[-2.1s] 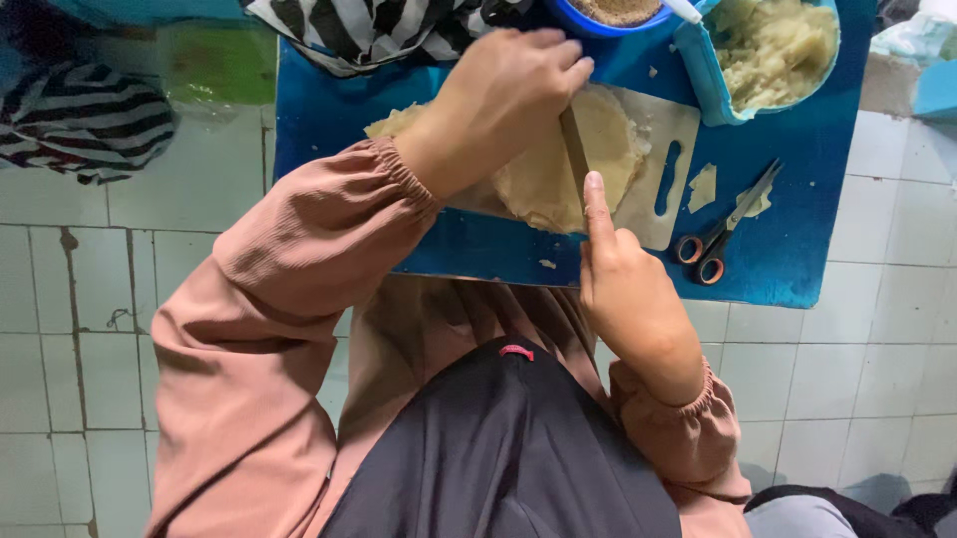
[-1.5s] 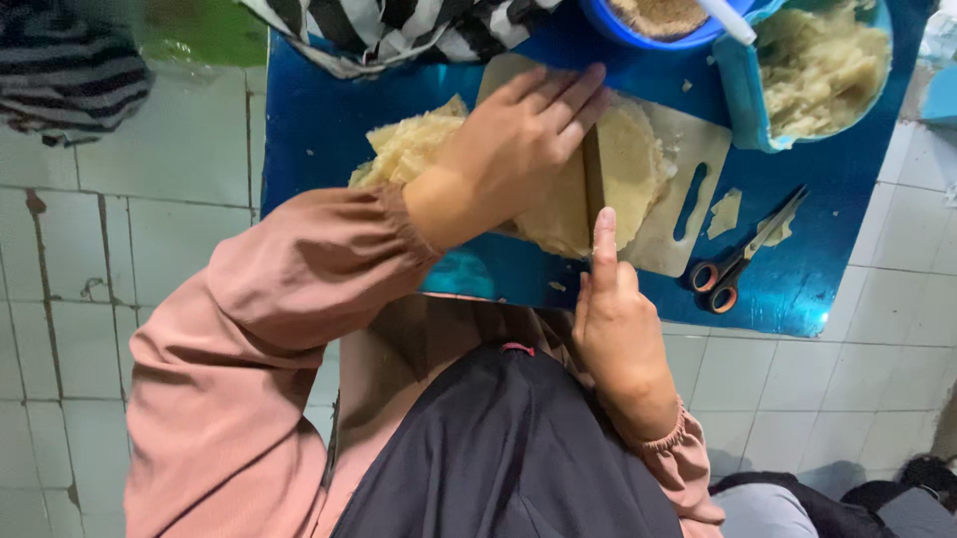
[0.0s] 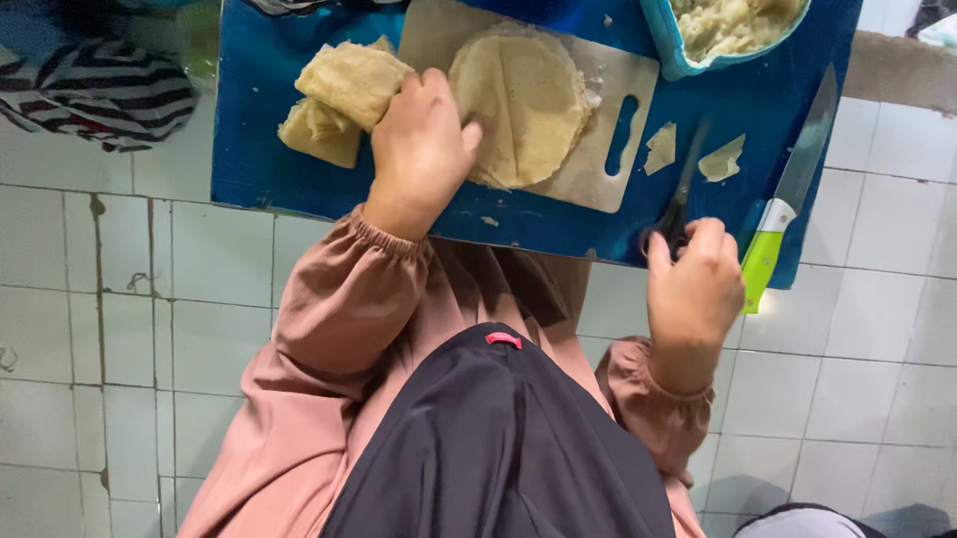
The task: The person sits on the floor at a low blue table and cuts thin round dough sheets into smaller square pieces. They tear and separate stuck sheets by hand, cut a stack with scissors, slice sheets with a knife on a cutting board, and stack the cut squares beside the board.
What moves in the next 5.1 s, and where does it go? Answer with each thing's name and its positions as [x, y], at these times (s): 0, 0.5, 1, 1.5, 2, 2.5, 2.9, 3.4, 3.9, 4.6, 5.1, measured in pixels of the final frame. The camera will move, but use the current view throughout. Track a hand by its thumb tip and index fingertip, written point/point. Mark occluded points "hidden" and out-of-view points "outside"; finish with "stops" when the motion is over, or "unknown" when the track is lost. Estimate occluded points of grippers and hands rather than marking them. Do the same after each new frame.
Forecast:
black and orange scissors: [677, 205] [632, 273] [534, 264] [519, 206] [521, 186] [519, 171] [517, 165] [517, 143] [511, 106] stops
stack of thin round dough sheets: [517, 109] [515, 103] [511, 105] [509, 100] [511, 102] [511, 100] [507, 92] [503, 93] [493, 90] [458, 74] [487, 94]
left hand: [484, 119]/[445, 94] [485, 121]/[462, 110] [500, 144]/[474, 113] [507, 148]/[487, 112] [516, 157]/[502, 119] [522, 164]/[508, 127] [523, 166]/[511, 123] [529, 171]/[519, 130] [528, 172]/[522, 135] [477, 63]/[473, 59] [503, 34]/[491, 20]
right hand: [655, 238]/[690, 230] [631, 318]/[624, 286] [535, 299]/[518, 277] [526, 250]/[518, 239] [544, 230]/[531, 226] [547, 217]/[533, 217] [549, 213]/[542, 213] [553, 196]/[553, 198] [556, 163]/[559, 162] [561, 163]/[561, 158] [548, 159]/[547, 147]

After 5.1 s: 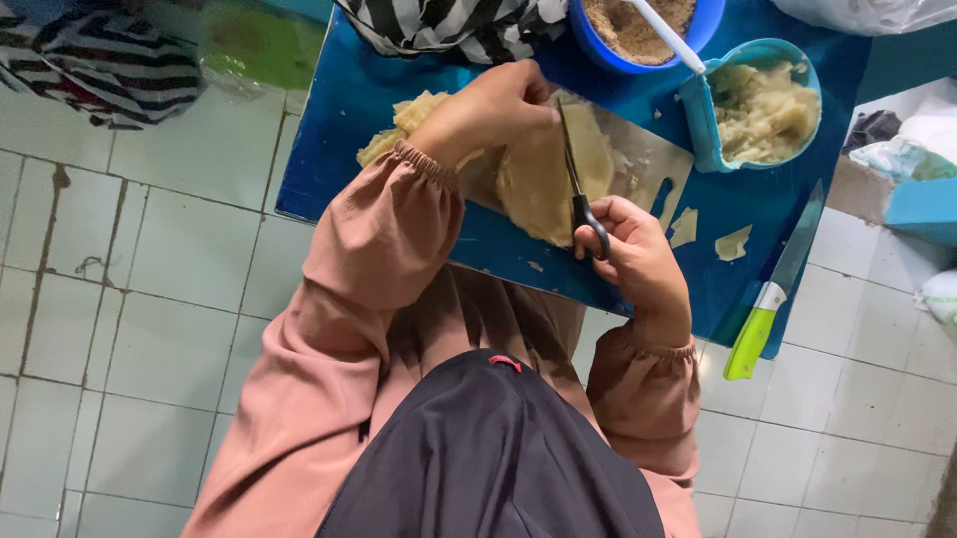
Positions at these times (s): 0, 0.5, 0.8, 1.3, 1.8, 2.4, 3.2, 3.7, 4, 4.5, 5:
black and orange scissors: [577, 190] [576, 193] [581, 193] [703, 183] [709, 138] [514, 262] [501, 253] [533, 279] [653, 298] [659, 317] [629, 329]
stack of thin round dough sheets: [556, 172] [556, 175] [556, 174] [555, 175] [566, 164] [566, 164] [566, 164] [566, 164] [566, 164] [566, 164] [573, 195]
half-round stack of dough sheets: hidden hidden hidden [534, 192] [582, 173] [477, 196] [467, 207] [448, 190] [483, 211] [455, 138] [425, 58]
left hand: [557, 116]/[545, 100] [558, 134]/[539, 100] [556, 134]/[540, 104] [563, 154]/[577, 96] [560, 195]/[571, 163] [496, 199]/[508, 174] [484, 199]/[492, 201] [465, 191]/[463, 182] [479, 232]/[494, 199] [477, 98]/[478, 55] [535, 148]/[529, 131]
right hand: [584, 228]/[581, 217] [575, 235]/[579, 217] [578, 235]/[584, 218] [604, 230]/[639, 197] [623, 169]/[659, 150] [512, 320]/[493, 284] [485, 299]/[492, 275] [512, 301]/[517, 275] [617, 345]/[610, 311] [629, 359]/[618, 324] [611, 374]/[593, 336]

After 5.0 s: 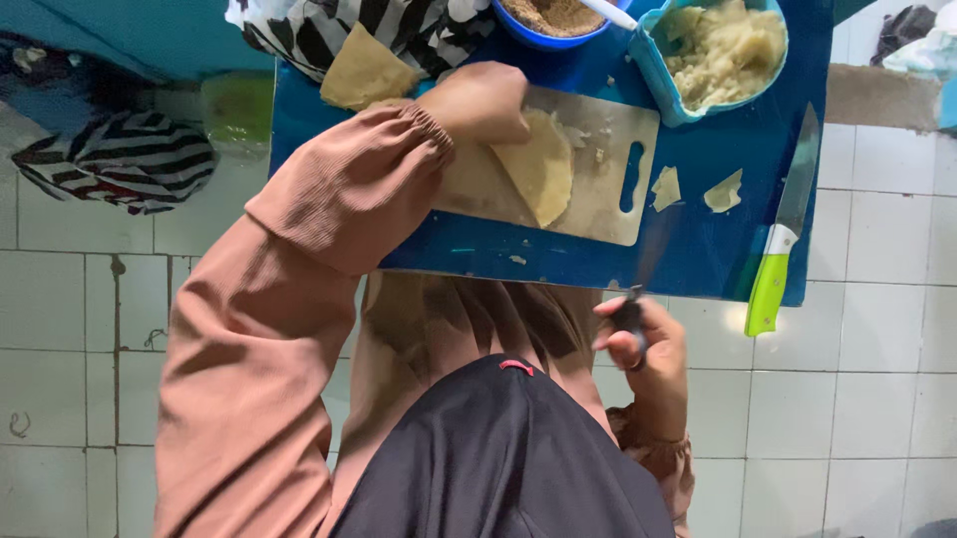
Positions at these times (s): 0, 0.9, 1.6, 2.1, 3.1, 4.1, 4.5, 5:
black and orange scissors: [636, 293] [512, 257] [513, 252] [519, 247] [688, 199] [697, 195] stops
stack of thin round dough sheets: [538, 167] [504, 199] [513, 199] [521, 204] [521, 204] [521, 180] [520, 164] [531, 187]
quarter-round stack of dough sheets: hidden hidden [480, 214] [489, 221] [401, 57] [354, 43] stops
left hand: [507, 132]/[498, 116] [490, 200]/[481, 200] [496, 189]/[505, 191] [503, 197]/[511, 205] [397, 86]/[417, 43] [495, 215]/[490, 183] [494, 169]/[534, 140] [510, 174]/[528, 147]
right hand: [622, 343]/[603, 308] [505, 293]/[501, 293] [509, 290]/[506, 286] [515, 285]/[515, 280] [663, 218]/[672, 204] [547, 196]/[545, 181] [528, 195]/[530, 172] [575, 169]/[570, 168]

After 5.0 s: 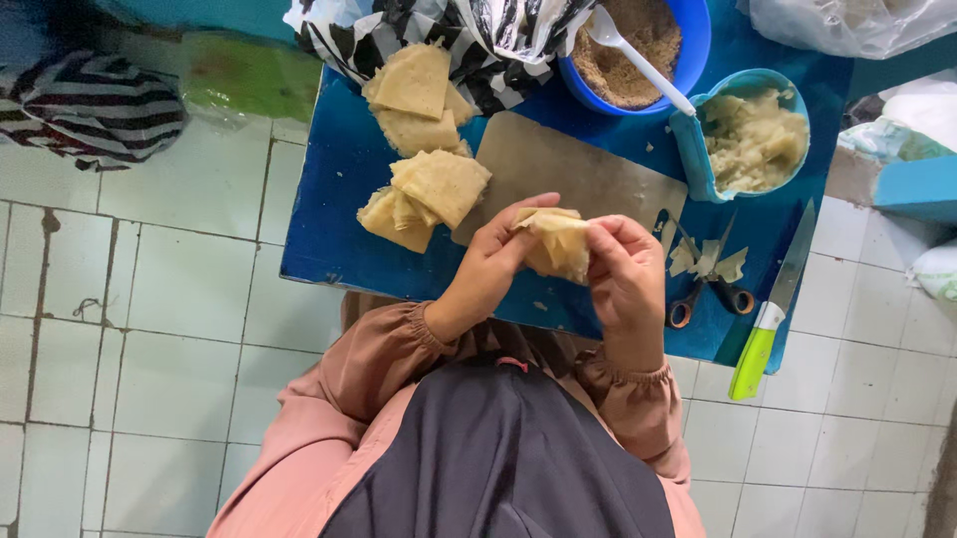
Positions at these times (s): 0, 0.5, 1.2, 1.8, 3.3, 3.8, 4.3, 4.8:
stack of thin round dough sheets: [555, 242] [529, 247] [526, 271] [530, 229] [516, 245] [536, 247] [534, 247] [514, 259]
thin dough wedge: hidden [595, 217] [570, 231] [563, 200] [555, 177] stops
left hand: [537, 226]/[556, 202] [551, 246]/[546, 238] [542, 235]/[562, 229] [547, 212]/[528, 210] [498, 209]/[520, 188] [536, 236]/[543, 187] [520, 221]/[542, 202] [500, 213]/[519, 209]
right hand: [597, 230]/[591, 228] [608, 230]/[604, 227] [580, 255]/[589, 249] [579, 193]/[602, 171] [573, 200]/[578, 196] [580, 231]/[574, 234] [537, 250]/[553, 235] [627, 218]/[612, 213]

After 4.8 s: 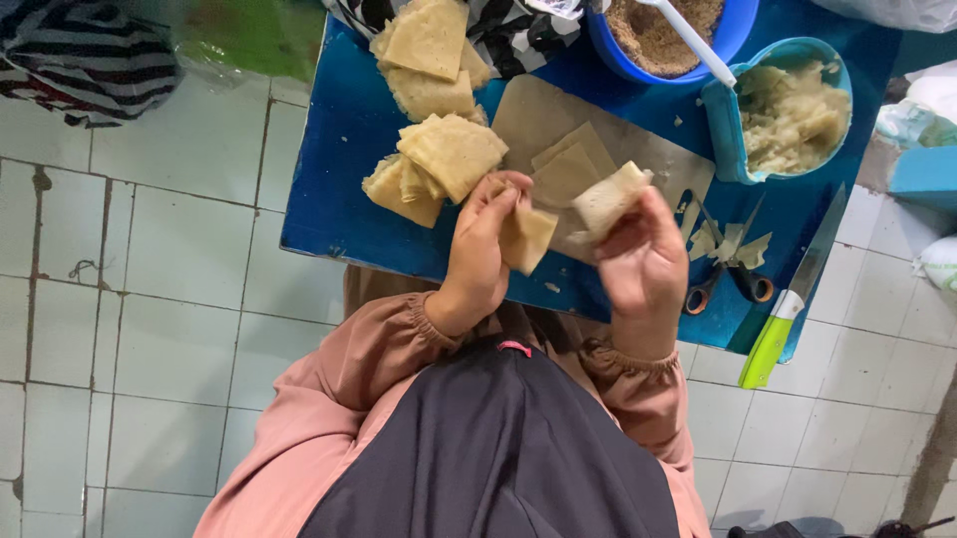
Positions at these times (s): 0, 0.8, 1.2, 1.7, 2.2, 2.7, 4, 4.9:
stack of thin round dough sheets: [526, 236] [526, 215] [530, 233] [533, 233] [530, 235] [518, 239] [503, 209] [422, 58]
thin dough wedge: [610, 200] [565, 209] [566, 201] [568, 189] stops
left hand: [514, 187]/[534, 184] [544, 216]/[540, 202] [520, 202]/[537, 174] [538, 217]/[551, 173] [532, 215]/[549, 225] [541, 236]/[538, 226] [526, 204]/[526, 153] [537, 240]/[547, 212]
right hand: [649, 197]/[634, 191] [589, 202]/[592, 202] [580, 195]/[585, 190] [568, 224]/[563, 228] [571, 240]/[579, 228] [584, 225]/[582, 219] [731, 192]/[746, 185] [621, 210]/[607, 184]

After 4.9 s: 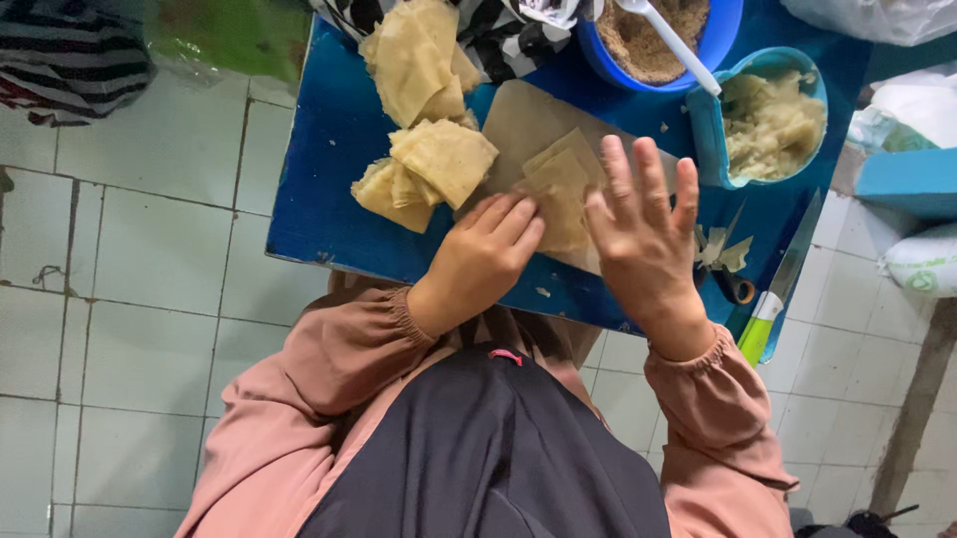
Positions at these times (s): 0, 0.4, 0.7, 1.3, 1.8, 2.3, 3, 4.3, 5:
white plastic spoon: [667, 39] [667, 39] [667, 39] [667, 39] [667, 39] [667, 39] [667, 39] [717, 57] [731, 118]
thin dough wedge: [556, 221] [556, 221] [556, 221] [556, 221] [556, 221] [558, 233] [610, 249] stops
left hand: [525, 243]/[535, 216] [526, 250]/[536, 220] [527, 248]/[537, 219] [525, 252]/[538, 221] [522, 252]/[537, 223] [516, 233]/[540, 202] [504, 209]/[519, 187] [574, 252]/[591, 226] [573, 254]/[585, 226]
right hand: [606, 214]/[592, 188] [601, 207]/[554, 168] [623, 187]/[601, 137] [615, 188]/[589, 140] [701, 204]/[704, 157] [605, 253]/[600, 232] [637, 277]/[638, 252] [768, 43]/[739, 50] [784, 126]/[758, 122]

